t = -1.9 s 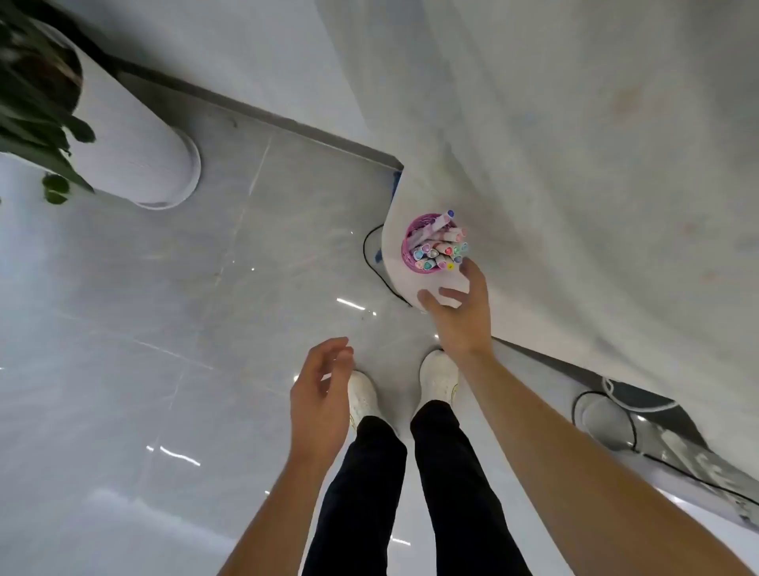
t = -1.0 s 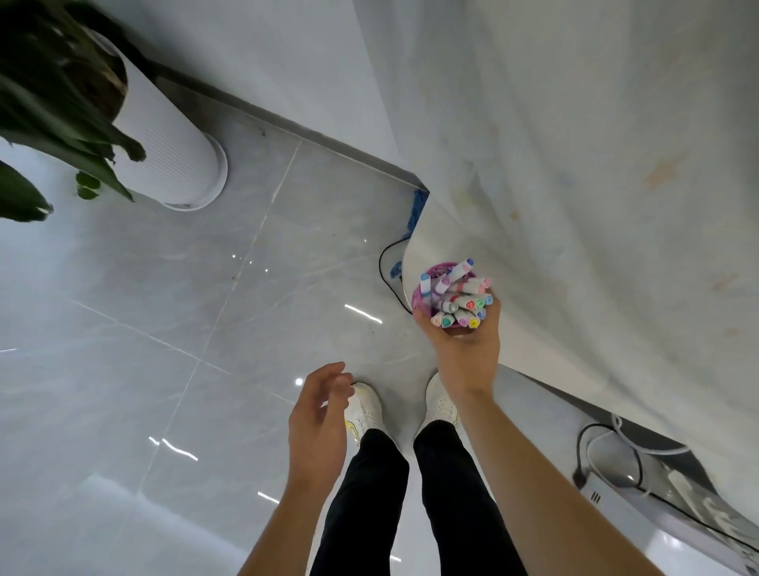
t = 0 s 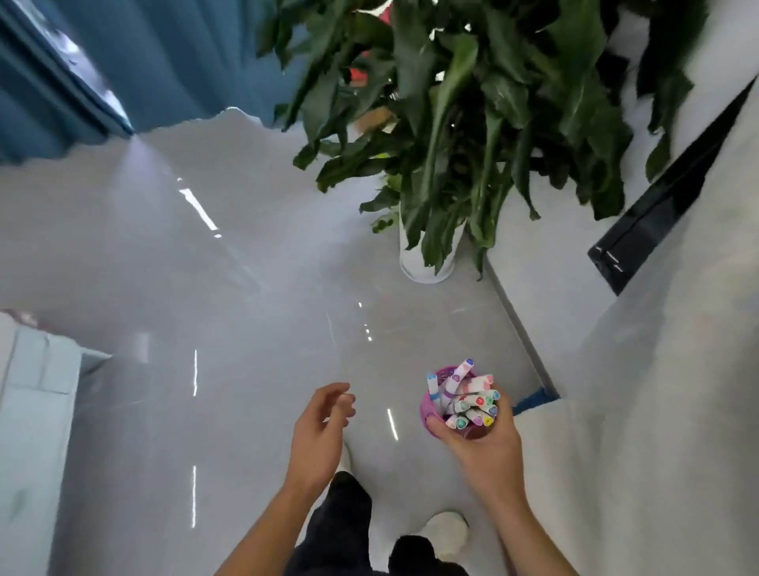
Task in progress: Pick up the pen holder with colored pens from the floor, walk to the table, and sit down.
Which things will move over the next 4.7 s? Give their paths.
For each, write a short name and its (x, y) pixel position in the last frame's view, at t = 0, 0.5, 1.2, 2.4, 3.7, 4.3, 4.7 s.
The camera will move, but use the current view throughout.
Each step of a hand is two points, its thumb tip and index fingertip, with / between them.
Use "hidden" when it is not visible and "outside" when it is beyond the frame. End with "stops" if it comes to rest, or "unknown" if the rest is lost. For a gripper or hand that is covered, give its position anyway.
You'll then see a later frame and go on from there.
purple pen holder: (458, 404) (257, 315) (161, 195) outside outside outside outside
bunch of colored markers: (467, 398) (266, 305) (166, 187) outside outside outside outside
left hand: (346, 395)/(351, 389) (178, 345)/(185, 337) (101, 255)/(103, 248) outside outside outside outside
right hand: (425, 424)/(466, 384) (248, 343)/(271, 296) (163, 225)/(168, 185) outside/(6, 89) outside outside outside

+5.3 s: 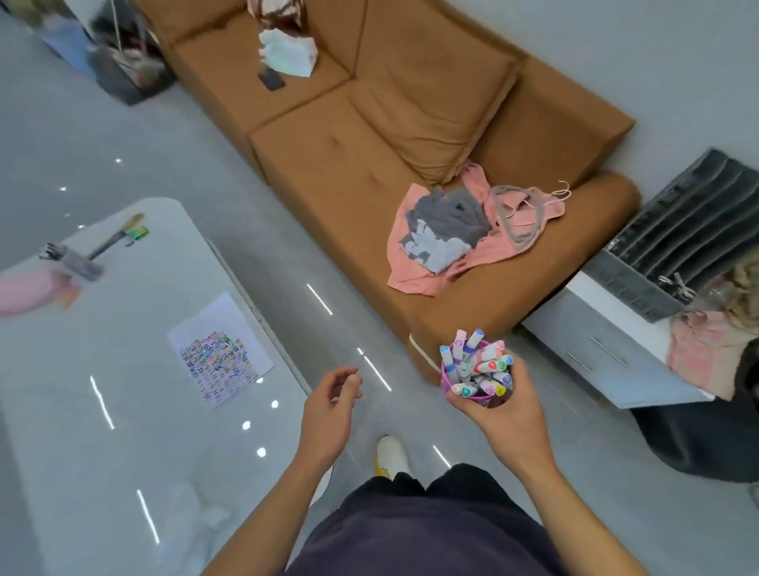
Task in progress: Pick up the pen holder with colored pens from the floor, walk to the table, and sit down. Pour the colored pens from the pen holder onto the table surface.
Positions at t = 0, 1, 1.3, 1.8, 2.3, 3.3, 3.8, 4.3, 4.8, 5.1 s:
purple pen holder: (476, 376) (265, 203) (214, 218) (169, 233) (176, 239) (252, 348) (271, 376) (271, 395) (268, 397) (267, 391)
bunch of colored markers: (478, 367) (261, 198) (209, 214) (162, 231) (169, 241) (246, 352) (263, 386) (262, 407) (260, 409) (258, 403)
left hand: (354, 375)/(362, 370) (221, 290)/(221, 283) (181, 299)/(186, 301) (171, 317)/(167, 313) (222, 307)/(215, 304) (261, 336)/(248, 363) (273, 363)/(270, 393) (270, 383)/(271, 413) (270, 388)/(265, 412) (267, 378)/(263, 407)
right hand: (446, 400)/(480, 353) (266, 230)/(255, 191) (219, 242)/(204, 210) (181, 250)/(158, 235) (197, 246)/(162, 245) (269, 343)/(239, 355) (271, 351)/(244, 364) (248, 333)/(239, 335) (250, 333)/(242, 335) (271, 359)/(255, 364)

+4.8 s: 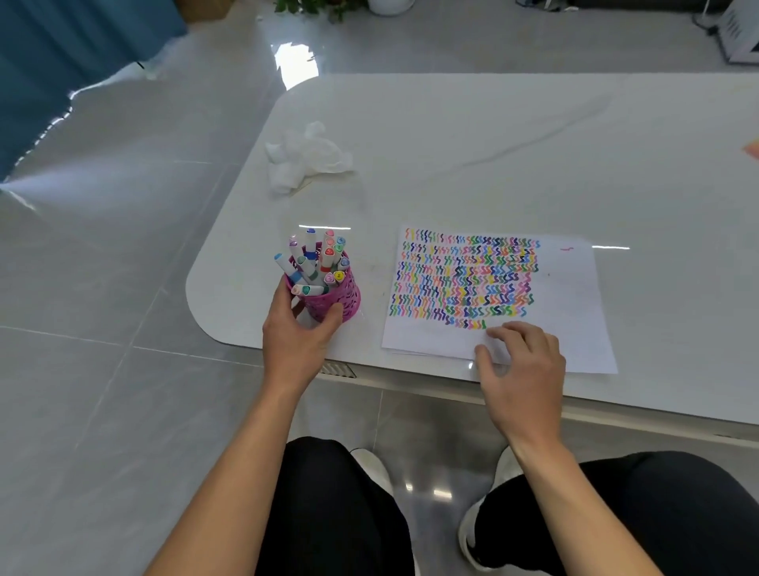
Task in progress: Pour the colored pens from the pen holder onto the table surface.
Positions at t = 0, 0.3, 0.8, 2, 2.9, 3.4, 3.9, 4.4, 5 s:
purple pen holder: (327, 291) (326, 290) (314, 294) (314, 293) (295, 252) stops
bunch of colored markers: (314, 264) (315, 262) (312, 253) (312, 248) (376, 241) (365, 257) (364, 263) (372, 260) (382, 257)
left hand: (339, 304)/(306, 269) (347, 306)/(305, 266) (330, 304)/(315, 268) (344, 302)/(309, 257) (310, 278)/(270, 241) (310, 271)/(272, 233) (310, 276)/(259, 239) (301, 288)/(262, 260) (370, 306)/(371, 289)
right hand: (484, 353)/(489, 336) (383, 341)/(400, 312) (278, 285)/(332, 222) (295, 242)/(307, 230) (412, 208)/(411, 219) (399, 225)/(401, 233) (397, 235)/(402, 234) (416, 244)/(423, 231) (480, 322)/(483, 311)

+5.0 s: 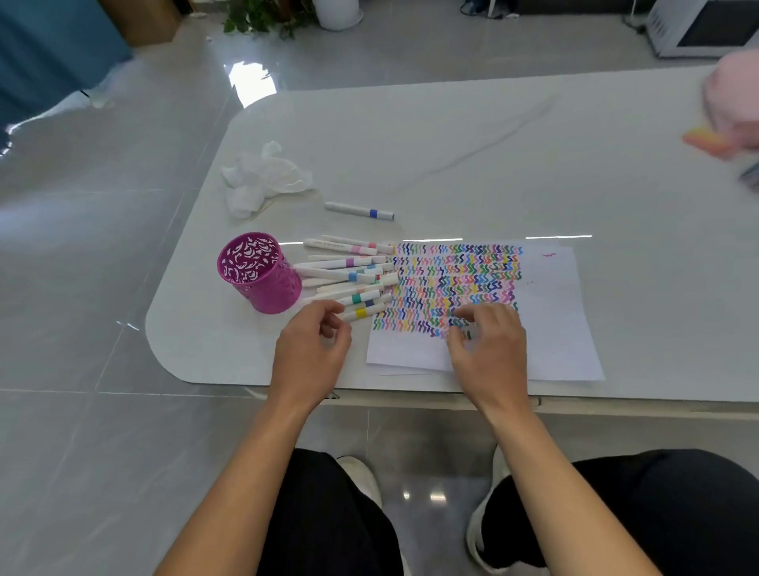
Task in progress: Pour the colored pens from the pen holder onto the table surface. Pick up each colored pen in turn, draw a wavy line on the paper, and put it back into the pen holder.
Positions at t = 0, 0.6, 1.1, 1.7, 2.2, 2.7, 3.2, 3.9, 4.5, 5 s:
yellow marker: (353, 315) (353, 315) (360, 322) (440, 304) (484, 304) (487, 324) (510, 322) (519, 321) (530, 325) (513, 346)
left hand: (343, 326)/(342, 309) (367, 324)/(365, 301) (364, 318)/(364, 308) (449, 302)/(452, 288) (473, 285)/(476, 275) (470, 306)/(475, 306) (472, 308)/(478, 305) (469, 324)/(467, 313) (459, 314)/(462, 305) (460, 316)/(459, 306)
right hand: (455, 330)/(457, 318) (480, 346)/(478, 332) (479, 333)/(479, 317) (458, 315)/(457, 306) (486, 301)/(480, 293) (475, 316)/(491, 332) (497, 313)/(508, 309) (544, 317)/(512, 285) (518, 302)/(518, 297) (489, 329)/(508, 324)

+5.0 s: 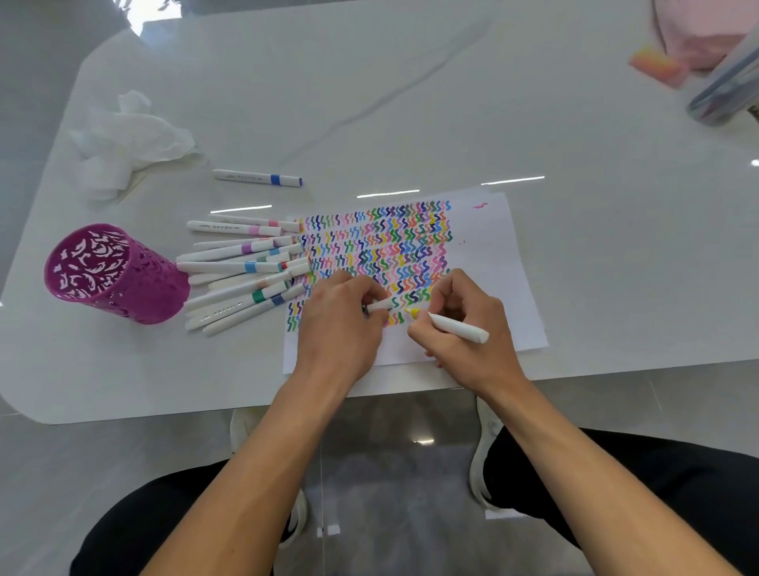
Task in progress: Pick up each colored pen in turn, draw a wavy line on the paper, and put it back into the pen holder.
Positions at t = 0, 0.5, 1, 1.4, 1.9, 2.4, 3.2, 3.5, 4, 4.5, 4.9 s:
yellow marker: (451, 325) (452, 327) (453, 331) (473, 317) (450, 265) (436, 267) (400, 280) (387, 295) (193, 262) (31, 263) (99, 277)
left hand: (383, 303)/(382, 291) (382, 302)/(382, 291) (382, 302)/(379, 293) (381, 303)/(380, 293) (364, 280)/(371, 276) (354, 290)/(368, 284) (349, 294)/(362, 289) (338, 307)/(349, 303) (170, 255)/(158, 246) outside (98, 277)/(93, 251)
right hand: (414, 319)/(435, 312) (413, 315)/(439, 314) (416, 324)/(442, 322) (441, 301)/(453, 296) (423, 259)/(414, 264) (413, 263)/(405, 267) (381, 278)/(374, 284) (362, 292)/(353, 298) (368, 277)/(363, 278) (369, 285)/(363, 291) (364, 288)/(361, 293)

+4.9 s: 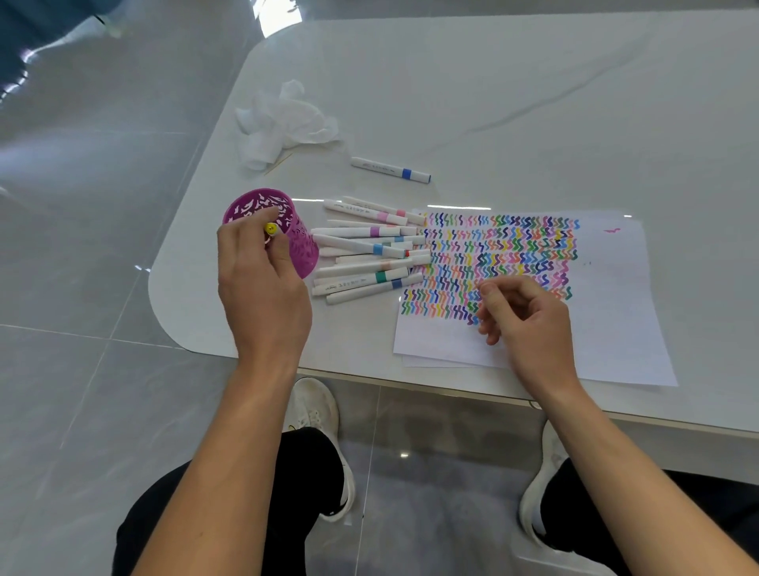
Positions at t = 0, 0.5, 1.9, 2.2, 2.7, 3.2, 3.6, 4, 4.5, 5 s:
blue marker: (374, 289) (374, 289) (397, 282) (459, 279) (532, 293) (574, 316) (572, 323) (575, 327) (588, 296) (586, 329)
left hand: (276, 231)/(274, 209) (300, 241)/(262, 195) (381, 287)/(382, 274) (445, 289)/(450, 268) (531, 299)/(532, 297) (548, 293)/(549, 298) (532, 299)/(543, 303) (525, 295)/(535, 296) (510, 301)/(503, 290) (497, 319)/(496, 308)
right hand: (485, 287)/(480, 292) (486, 287)/(481, 292) (557, 286)/(547, 289) (562, 288)/(553, 291) (538, 303)/(531, 289) (568, 317)/(561, 308) (543, 312)/(562, 332) (538, 310)/(581, 346) (575, 303)/(561, 297) (543, 311)/(550, 310)

